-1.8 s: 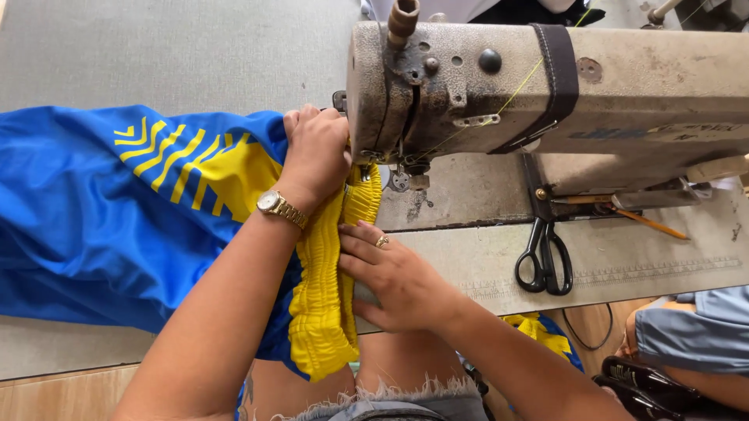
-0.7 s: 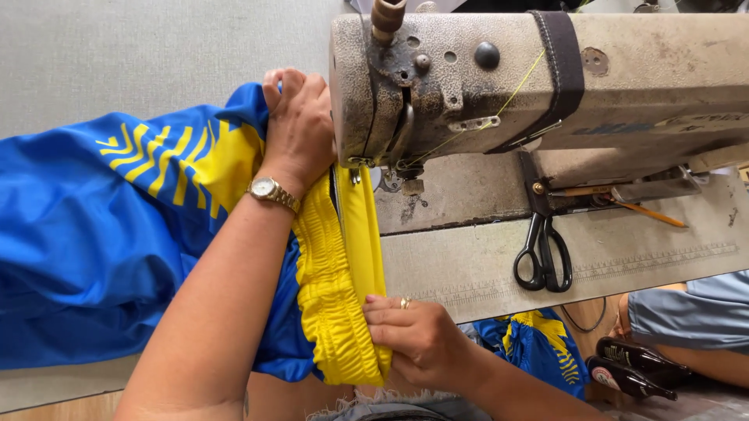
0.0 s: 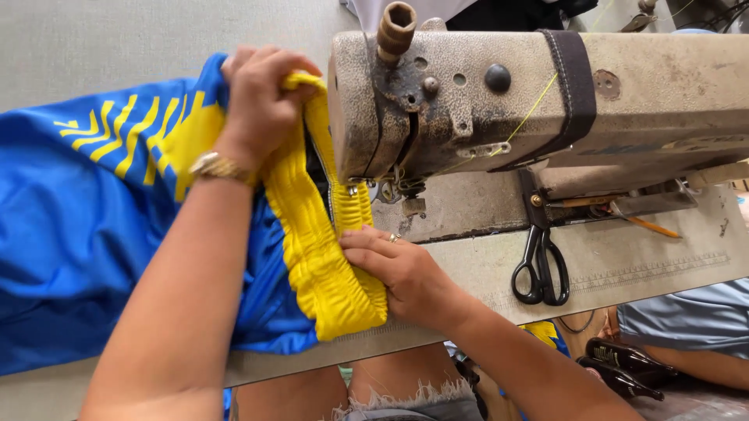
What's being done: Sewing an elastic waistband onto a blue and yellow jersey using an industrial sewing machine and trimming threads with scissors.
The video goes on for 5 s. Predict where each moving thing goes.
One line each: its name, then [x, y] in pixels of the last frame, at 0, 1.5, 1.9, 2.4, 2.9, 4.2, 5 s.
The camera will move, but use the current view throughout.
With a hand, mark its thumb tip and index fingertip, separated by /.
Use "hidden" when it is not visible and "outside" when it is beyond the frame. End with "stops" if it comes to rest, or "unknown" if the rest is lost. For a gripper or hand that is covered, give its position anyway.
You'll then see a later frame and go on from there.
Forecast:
blue and yellow jersey shorts: [146, 210] [170, 203] [163, 204] [135, 247] [191, 304] [172, 287] [159, 244]
left hand: [302, 92]/[314, 82] [317, 91]/[315, 93] [311, 93]/[295, 86] outside/[11, 208] outside [328, 137]/[323, 136] [309, 97]/[309, 83]
right hand: [361, 274]/[341, 255] [364, 302]/[355, 290] [371, 259]/[363, 252] [281, 355]/[250, 325] [427, 331]/[386, 328] [367, 384]/[352, 367] [353, 290]/[338, 264]

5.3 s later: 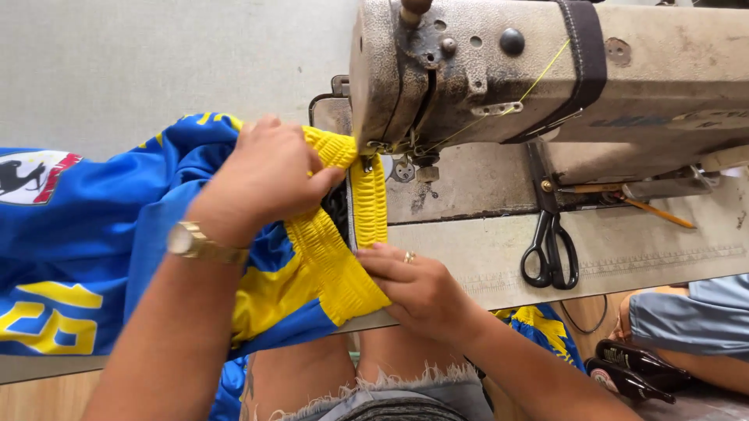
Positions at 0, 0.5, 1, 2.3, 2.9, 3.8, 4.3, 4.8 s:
blue and yellow jersey shorts: [146, 234] [180, 245] [196, 207] hidden [173, 223] [194, 222] [197, 208] [193, 206]
left hand: [344, 171]/[309, 190] [346, 138]/[326, 134] [334, 103]/[322, 98] unknown
right hand: [382, 285]/[363, 280] [369, 353]/[362, 332] [378, 287]/[366, 271] [388, 320]/[355, 305] [369, 286]/[336, 288] [389, 304]/[358, 301] [381, 286]/[354, 281] [373, 284]/[353, 275]

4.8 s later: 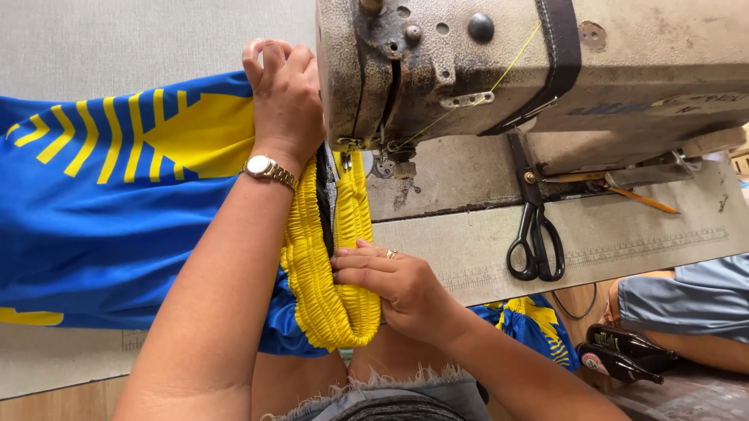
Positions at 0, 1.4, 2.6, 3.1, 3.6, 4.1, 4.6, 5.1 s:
blue and yellow jersey shorts: [164, 210] [158, 217] [163, 208] [147, 219] [149, 215] [86, 196] [44, 252] [47, 255]
black tailor scissors: [532, 201] [532, 201] [532, 201] [532, 201] [532, 201] [532, 205] [453, 304] [333, 258]
left hand: [324, 83]/[319, 82] [310, 90]/[315, 86] [320, 93]/[319, 92] [319, 104]/[320, 95] [305, 109]/[310, 91] [178, 75]/[187, 69] [217, 122]/[183, 109] [230, 130]/[189, 116]
right hand: [357, 285]/[336, 277] [603, 203]/[607, 183] [587, 199]/[626, 170] unknown

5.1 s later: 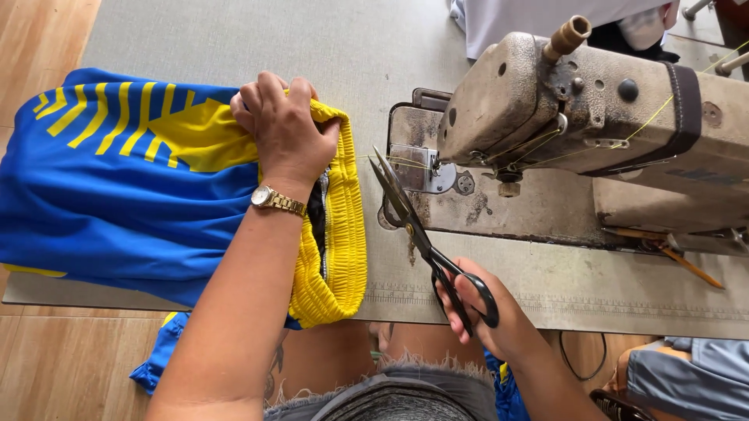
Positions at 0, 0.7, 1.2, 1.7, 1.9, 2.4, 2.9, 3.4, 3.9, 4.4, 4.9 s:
blue and yellow jersey shorts: [176, 193] [181, 193] [197, 189] [197, 188] [197, 185] [198, 183] [282, 311] [446, 283] [505, 342] [507, 284] [508, 235]
black tailor scissors: [426, 249] [407, 243] [439, 264] [422, 250] [445, 269] [595, 271] [714, 351] stops
left hand: [336, 122]/[310, 103] [336, 121]/[315, 108] [287, 121]/[295, 116] [291, 116]/[296, 116] [303, 119]/[305, 51] [267, 223]/[316, 186] outside [354, 217]/[369, 184] [622, 386]/[605, 329] unknown
right hand: [457, 275]/[438, 290] [422, 275]/[422, 277] [474, 303]/[443, 312] [440, 291]/[433, 299] [465, 319]/[462, 320] [578, 323]/[597, 304] outside/[455, 383] [681, 358]/[668, 341] [653, 402]/[626, 339] unknown

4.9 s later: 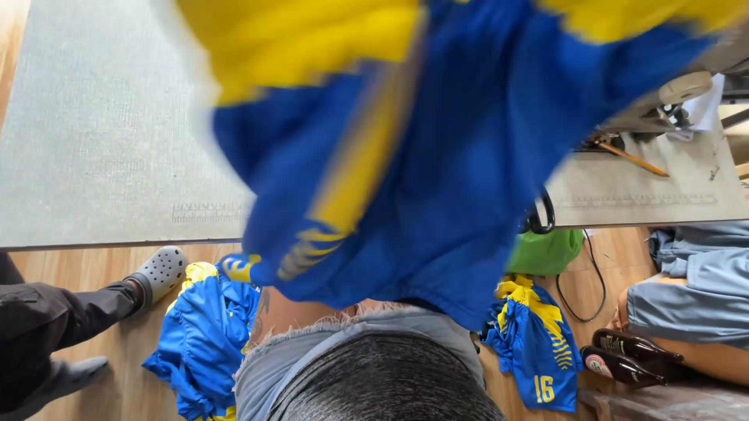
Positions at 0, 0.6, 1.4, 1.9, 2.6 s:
blue and yellow jersey shorts: [421, 129] [388, 124] [367, 247] [378, 256] [386, 271]
left hand: [480, 193]/[473, 180] [302, 303]/[308, 295] [346, 188]/[346, 170] [353, 238]/[357, 242] [377, 267]/[392, 272]
right hand: [685, 163]/[668, 135] [596, 156]/[579, 130] [401, 189]/[401, 167] [467, 207]/[460, 203] [462, 227]/[465, 212]

